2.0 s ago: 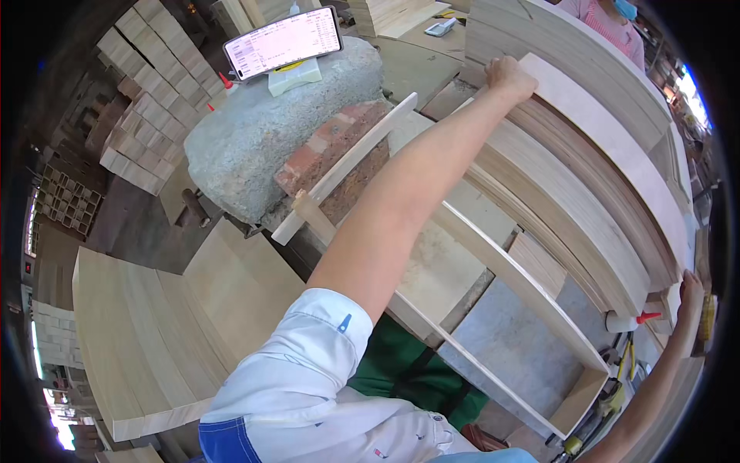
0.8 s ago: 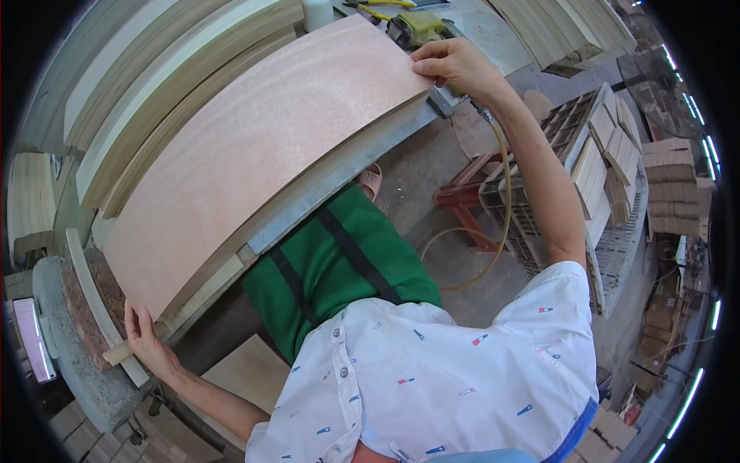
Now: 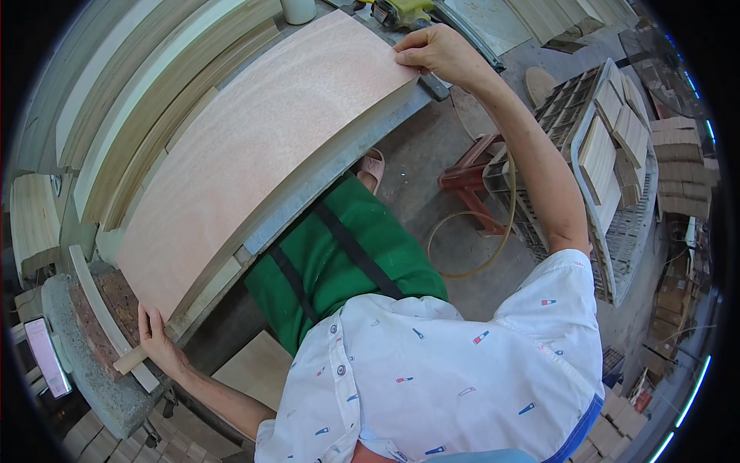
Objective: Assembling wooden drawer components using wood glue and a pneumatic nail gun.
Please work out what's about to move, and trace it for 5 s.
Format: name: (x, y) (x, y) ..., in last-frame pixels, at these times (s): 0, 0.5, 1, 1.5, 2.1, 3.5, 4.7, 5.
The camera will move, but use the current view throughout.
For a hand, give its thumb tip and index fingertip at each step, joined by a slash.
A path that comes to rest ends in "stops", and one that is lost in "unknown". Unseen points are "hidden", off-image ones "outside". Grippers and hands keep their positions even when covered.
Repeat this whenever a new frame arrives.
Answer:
pinkish plywood panel: (257, 144) (259, 141) (262, 135) (255, 129) (267, 127) (258, 129) (241, 151) (229, 167)
green pneumatic nail gun: (409, 10) (409, 10) (409, 10) (409, 10) (409, 10) (409, 10) (490, 58) (478, 61)
left hand: (151, 310)/(142, 301) (149, 308)/(142, 300) (148, 309)/(141, 301) (146, 312)/(136, 305) (147, 273)/(120, 270) (375, 110)/(378, 81) (376, 104)/(383, 83) unknown
right hand: (397, 57)/(395, 54) (398, 57)/(394, 54) (394, 59)/(392, 55) (396, 64)/(390, 60) (397, 63)/(396, 64) (401, 66)/(404, 71) (493, 69)/(504, 68) (480, 74)/(491, 76)

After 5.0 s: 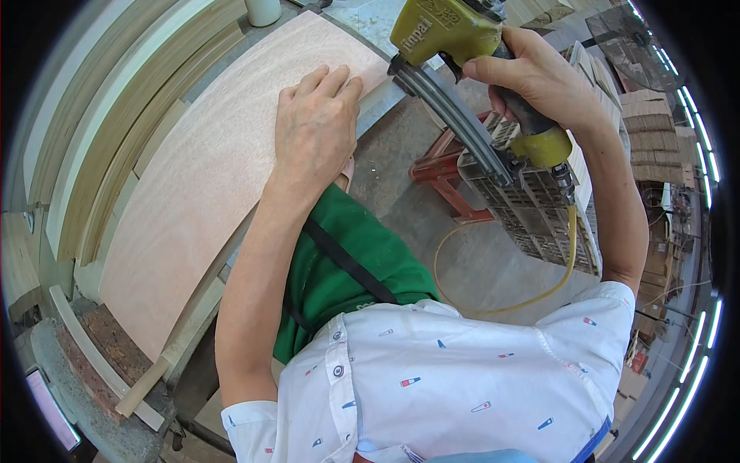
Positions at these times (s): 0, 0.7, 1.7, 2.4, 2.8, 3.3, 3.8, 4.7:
pinkish plywood panel: (203, 184) (183, 218) (159, 256) (156, 260) (142, 280) (134, 322) (120, 319) (149, 265)
green pneumatic nail gun: (468, 58) (438, 88) (284, 148) (198, 236) (127, 365) (123, 388) (127, 386) (142, 355)
right hand: (466, 69)/(474, 70) (462, 86)/(464, 80) (333, 137)/(339, 113) (251, 209)/(257, 173) (152, 350)/(153, 314) (143, 385)/(138, 354) (145, 383)/(140, 353) (168, 338)/(171, 307)

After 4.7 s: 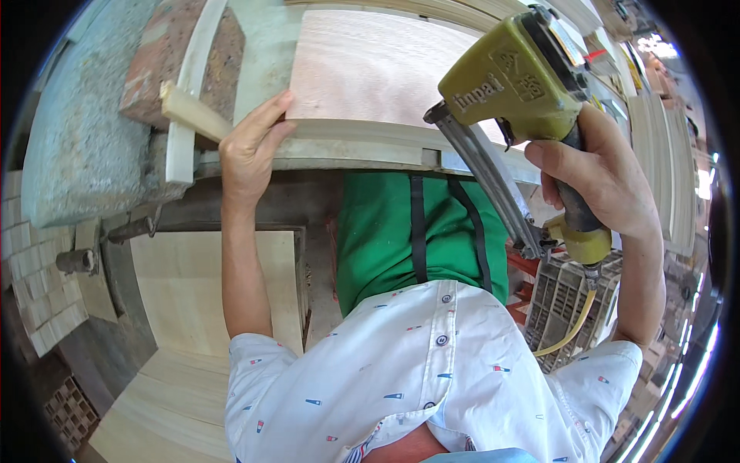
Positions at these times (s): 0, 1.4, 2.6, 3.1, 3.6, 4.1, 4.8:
pinkish plywood panel: (416, 72) (433, 89) (452, 98) (451, 94) (460, 102) (464, 104) (445, 81)
wooden drawer frame: (399, 135) (399, 135) (399, 135) (399, 135) (399, 135) (399, 135) (423, 149)
green pneumatic nail gun: (520, 116) (604, 176) (633, 205) (625, 201) (646, 208) (615, 146) (614, 162)
left hand: (288, 124)/(288, 98) (269, 126)/(268, 98) (252, 129)/(246, 103) (250, 128)/(243, 103) (257, 128)/(249, 101) (335, 203)/(332, 189) (471, 179)/(431, 156)
right hand: (532, 145)/(534, 137) (605, 200)/(601, 196) (633, 217)/(627, 217) (625, 215)/(620, 218) (647, 218)/(643, 220) (613, 165)/(614, 165) (509, 44)/(501, 36)

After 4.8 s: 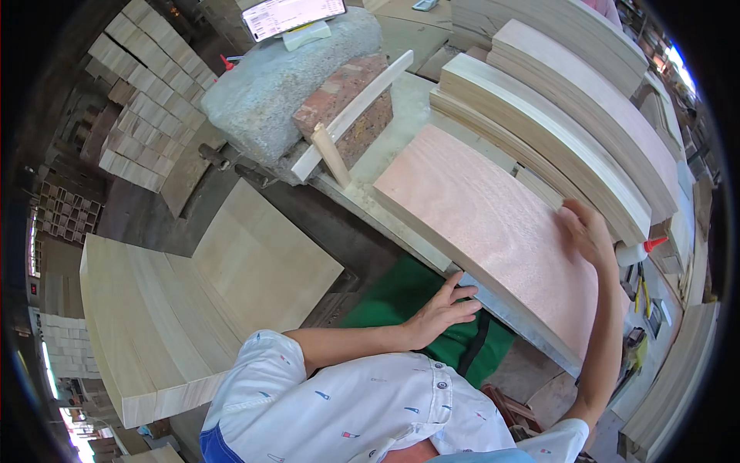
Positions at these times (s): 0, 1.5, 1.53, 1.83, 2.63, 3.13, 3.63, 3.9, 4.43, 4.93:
pinkish plywood panel: (515, 226) (523, 276) (518, 271) (502, 258) (525, 257) (527, 254) (532, 247) (528, 245) (518, 249) (519, 248)
wooden drawer frame: (480, 278) hidden hidden (472, 294) (477, 286) (478, 275) (538, 339) (536, 345) hidden hidden
green pneumatic nail gun: (634, 351) (634, 351) (634, 351) (634, 351) (634, 351) (634, 351) (635, 360) (630, 353) (647, 386) (632, 372)
left hand: (473, 301)/(463, 274) (564, 244)/(569, 236) (557, 246)/(560, 242) (533, 248)/(535, 239) (366, 185)/(361, 157) (378, 184)/(376, 151) (562, 351)/(584, 344) (560, 352)/(580, 349) stops
right hand: (569, 210)/(571, 202) (539, 346)/(535, 327) (526, 343)/(518, 327) (515, 333)/(498, 322) (591, 374)/(587, 365) (590, 365)/(584, 362) (627, 369)/(629, 365) (619, 351)/(625, 363) (646, 387)/(642, 395) (629, 376)/(628, 379)

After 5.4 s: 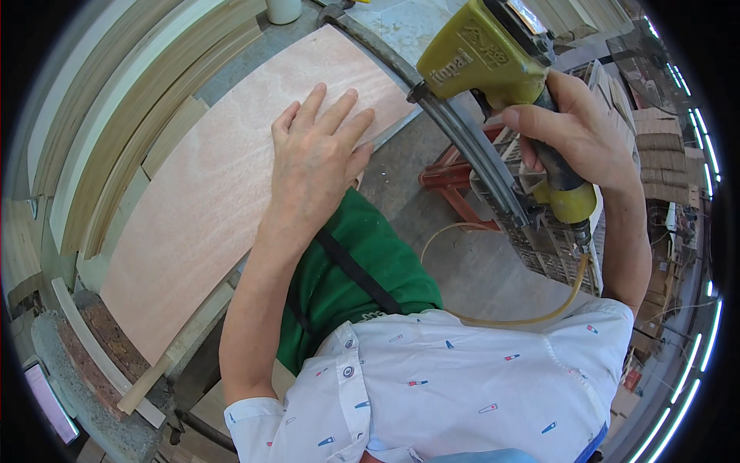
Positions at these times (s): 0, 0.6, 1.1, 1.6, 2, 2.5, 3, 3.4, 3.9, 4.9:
pinkish plywood panel: (229, 179) (228, 184) (207, 207) (178, 234) (178, 215) (171, 219) (162, 239) (152, 253) (131, 307) (142, 282)
wooden drawer frame: hidden hidden hidden (222, 282) (224, 267) (219, 271) (213, 277) (199, 288) (180, 322) (191, 306)
green pneumatic nail gun: (497, 87) (490, 95) (511, 110) (477, 108) (474, 87) (478, 84) (228, 186) (130, 307) (133, 350) (134, 341)
left hand: (364, 148)/(369, 116) (362, 147)/(367, 115) (332, 192)/(321, 139) (168, 349)/(144, 339) (172, 336)/(148, 329) (172, 329)/(150, 320) stops
right hand: (511, 112)/(507, 107) (498, 127)/(496, 115) (538, 130)/(534, 119) (480, 123)/(482, 124) (485, 101)/(485, 103) (492, 103)/(488, 90) (247, 228)/(252, 185) (148, 352)/(149, 314) (150, 383)/(146, 351) (149, 378)/(149, 349)

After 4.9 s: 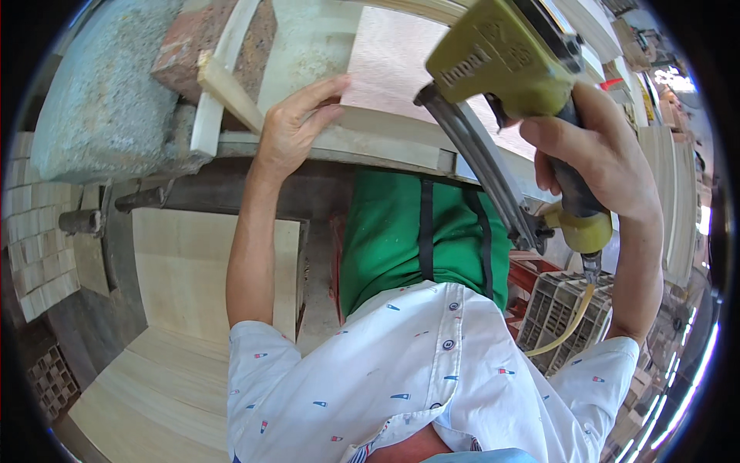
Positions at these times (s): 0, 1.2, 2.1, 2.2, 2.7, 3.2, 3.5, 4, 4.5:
pinkish plywood panel: (410, 64) (430, 77) (478, 103) (477, 101) (471, 99) (482, 112) (479, 109) (488, 119) (505, 98)
wooden drawer frame: (410, 130) (417, 133) (462, 147) (462, 147) (456, 148) (469, 156) (468, 154) (479, 160) (484, 154)
green pneumatic nail gun: (515, 93) (524, 117) (591, 181) (588, 180) (590, 184) (625, 223) (620, 218) (646, 225) (606, 174)
left hand: (337, 109)/(346, 79) (331, 111)/(341, 78) (321, 109)/(325, 79) (320, 110)/(323, 79) (310, 108)/(313, 79) (297, 108)/(300, 79) (294, 107)/(297, 78) (300, 113)/(285, 84) (477, 206)/(467, 173)
right hand: (530, 126)/(527, 118) (540, 156)/(542, 141) (605, 207)/(600, 200) (603, 207)/(598, 201) (606, 213)/(603, 208) (634, 237)/(628, 237) (629, 232)/(623, 233) (651, 237)/(647, 237) (605, 191)/(615, 183)

